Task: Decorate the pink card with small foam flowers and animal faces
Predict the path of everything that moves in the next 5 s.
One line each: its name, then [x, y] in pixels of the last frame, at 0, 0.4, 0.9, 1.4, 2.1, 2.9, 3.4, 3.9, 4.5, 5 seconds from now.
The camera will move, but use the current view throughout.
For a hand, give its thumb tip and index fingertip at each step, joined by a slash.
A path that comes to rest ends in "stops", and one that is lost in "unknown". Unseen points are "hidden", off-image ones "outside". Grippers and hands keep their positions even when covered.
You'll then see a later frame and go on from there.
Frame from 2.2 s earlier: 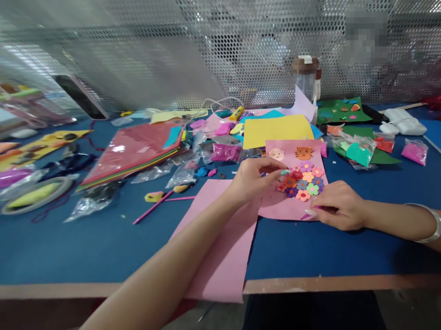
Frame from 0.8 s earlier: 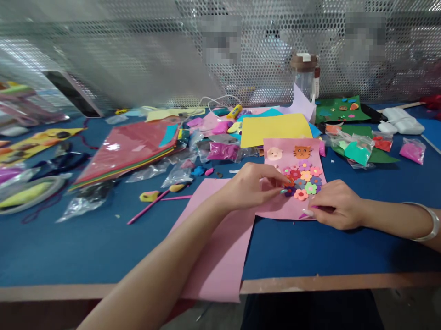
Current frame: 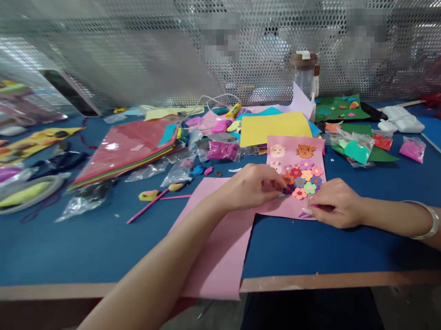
pink card decorated with flowers and animal faces: [294, 176] [295, 175] [298, 176] [302, 168] [301, 170] [301, 170] [297, 176] stops
pink plastic modelling tool: [313, 211] [313, 212] [313, 211] [312, 211] [313, 199] [312, 208] [312, 204] stops
left hand: [282, 192]/[287, 190] [279, 180]/[283, 178] [273, 216]/[289, 166] [288, 213]/[291, 175] [285, 212]/[286, 179] [269, 168]/[261, 180] [270, 183]/[261, 193] [288, 194]/[272, 185] [281, 177]/[276, 179] [292, 227]/[299, 178]
right hand: [309, 211]/[313, 214] [309, 210]/[313, 213] [309, 211]/[315, 214] [309, 212]/[313, 215] [311, 197]/[320, 208] [309, 207]/[312, 211] [309, 203]/[313, 210] [308, 208]/[313, 212] [308, 208]/[314, 212] [308, 204]/[313, 210]

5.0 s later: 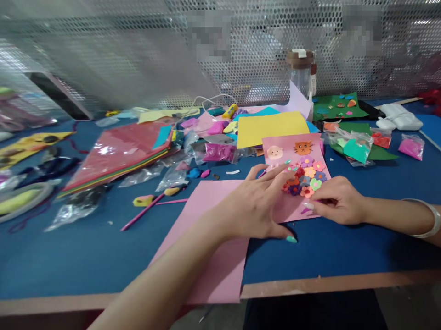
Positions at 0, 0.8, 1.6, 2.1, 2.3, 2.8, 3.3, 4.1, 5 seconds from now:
pink card decorated with flowers and animal faces: [297, 176] [304, 161] stops
pink plastic modelling tool: [314, 205] [316, 215] [317, 213] [318, 212] [318, 212] [312, 185] [315, 186] [315, 187] [317, 202]
left hand: [292, 229]/[298, 179] [304, 217]/[299, 189] [302, 215]/[301, 184] [301, 216]/[300, 184] [303, 219]/[300, 187] [304, 196]/[302, 185] [300, 193]/[302, 190] [291, 179]/[293, 178] [289, 179]/[294, 178]
right hand: [308, 205]/[314, 211] [311, 217]/[319, 220] [312, 217]/[320, 220] [311, 216]/[319, 220] [311, 215]/[320, 219] [310, 181]/[314, 195] [305, 191]/[308, 197] [309, 190]/[314, 199] [309, 207]/[311, 210]

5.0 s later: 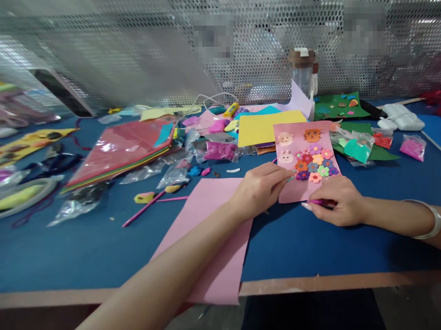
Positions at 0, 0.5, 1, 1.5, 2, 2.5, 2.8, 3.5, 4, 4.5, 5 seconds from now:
pink plastic modelling tool: [317, 202] [317, 202] [317, 202] [317, 203] [317, 202] [317, 195] [316, 195] [316, 194] [312, 186] [314, 187] [315, 182]
left hand: [289, 178]/[294, 177] [292, 181]/[295, 181] [292, 182]/[295, 181] [293, 180]/[298, 179] [288, 182]/[297, 179] [285, 199]/[299, 187] [287, 202]/[298, 186] [294, 211]/[299, 188] [302, 196]/[301, 183] [299, 194]/[301, 193] [285, 176]/[295, 168]
right hand: [309, 206]/[311, 209] [308, 207]/[313, 210] [309, 207]/[312, 210] [308, 207]/[314, 211] [307, 208]/[314, 212] [306, 202]/[315, 210] [306, 200]/[314, 208] [306, 200]/[314, 208] [302, 182]/[303, 193] [303, 190]/[312, 200] [312, 175]/[311, 187]

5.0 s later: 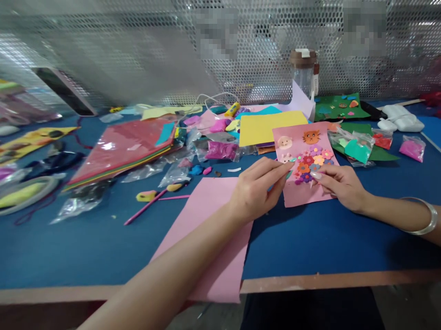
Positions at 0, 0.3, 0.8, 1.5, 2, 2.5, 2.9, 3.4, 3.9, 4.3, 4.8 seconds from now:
left hand: [286, 175]/[296, 167] [300, 186]/[307, 183] [302, 187]/[307, 187] [293, 181]/[300, 181] [294, 185]/[299, 183] [298, 186]/[299, 184] [296, 186]/[299, 185] [297, 188]/[299, 186] [296, 185]/[300, 182] [294, 182]/[294, 183] [295, 185]/[295, 186]
right hand: [313, 175]/[312, 186] [307, 183]/[308, 195] [305, 184]/[309, 197] [312, 179]/[312, 190] [311, 183]/[314, 196] [310, 184]/[314, 196] [311, 185]/[316, 197] [310, 186]/[316, 198] [310, 188]/[314, 197] [310, 188]/[314, 197] [315, 180]/[318, 191]

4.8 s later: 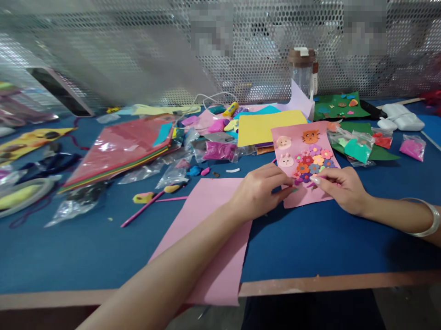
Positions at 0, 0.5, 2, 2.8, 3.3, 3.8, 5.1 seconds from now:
left hand: [294, 186]/[294, 187] [302, 189]/[303, 189] [286, 217]/[291, 208] [285, 196]/[293, 196] [306, 197]/[306, 190] [304, 196]/[304, 192] [295, 188]/[296, 186]
right hand: [315, 180]/[317, 192] [315, 180]/[318, 191] [312, 183]/[315, 194] [311, 183]/[315, 195] [305, 192]/[310, 202] [304, 191]/[306, 200] [313, 187]/[310, 194]

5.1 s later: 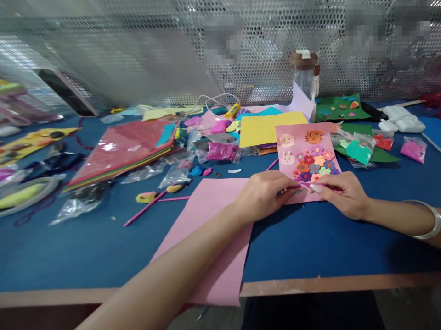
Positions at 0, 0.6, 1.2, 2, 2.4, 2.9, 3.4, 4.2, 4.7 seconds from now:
left hand: [296, 189]/[297, 188] [294, 183]/[299, 179] [294, 183]/[300, 178] [292, 182]/[299, 178] [295, 186]/[301, 183] [300, 190]/[300, 187] [299, 191]/[301, 190] stops
right hand: [314, 188]/[311, 195] [312, 195]/[321, 207] [311, 196]/[321, 207] [310, 199]/[317, 206] [309, 199]/[324, 208] [310, 199]/[320, 208] [310, 198]/[323, 208] [308, 202]/[308, 207] [309, 200]/[320, 209]

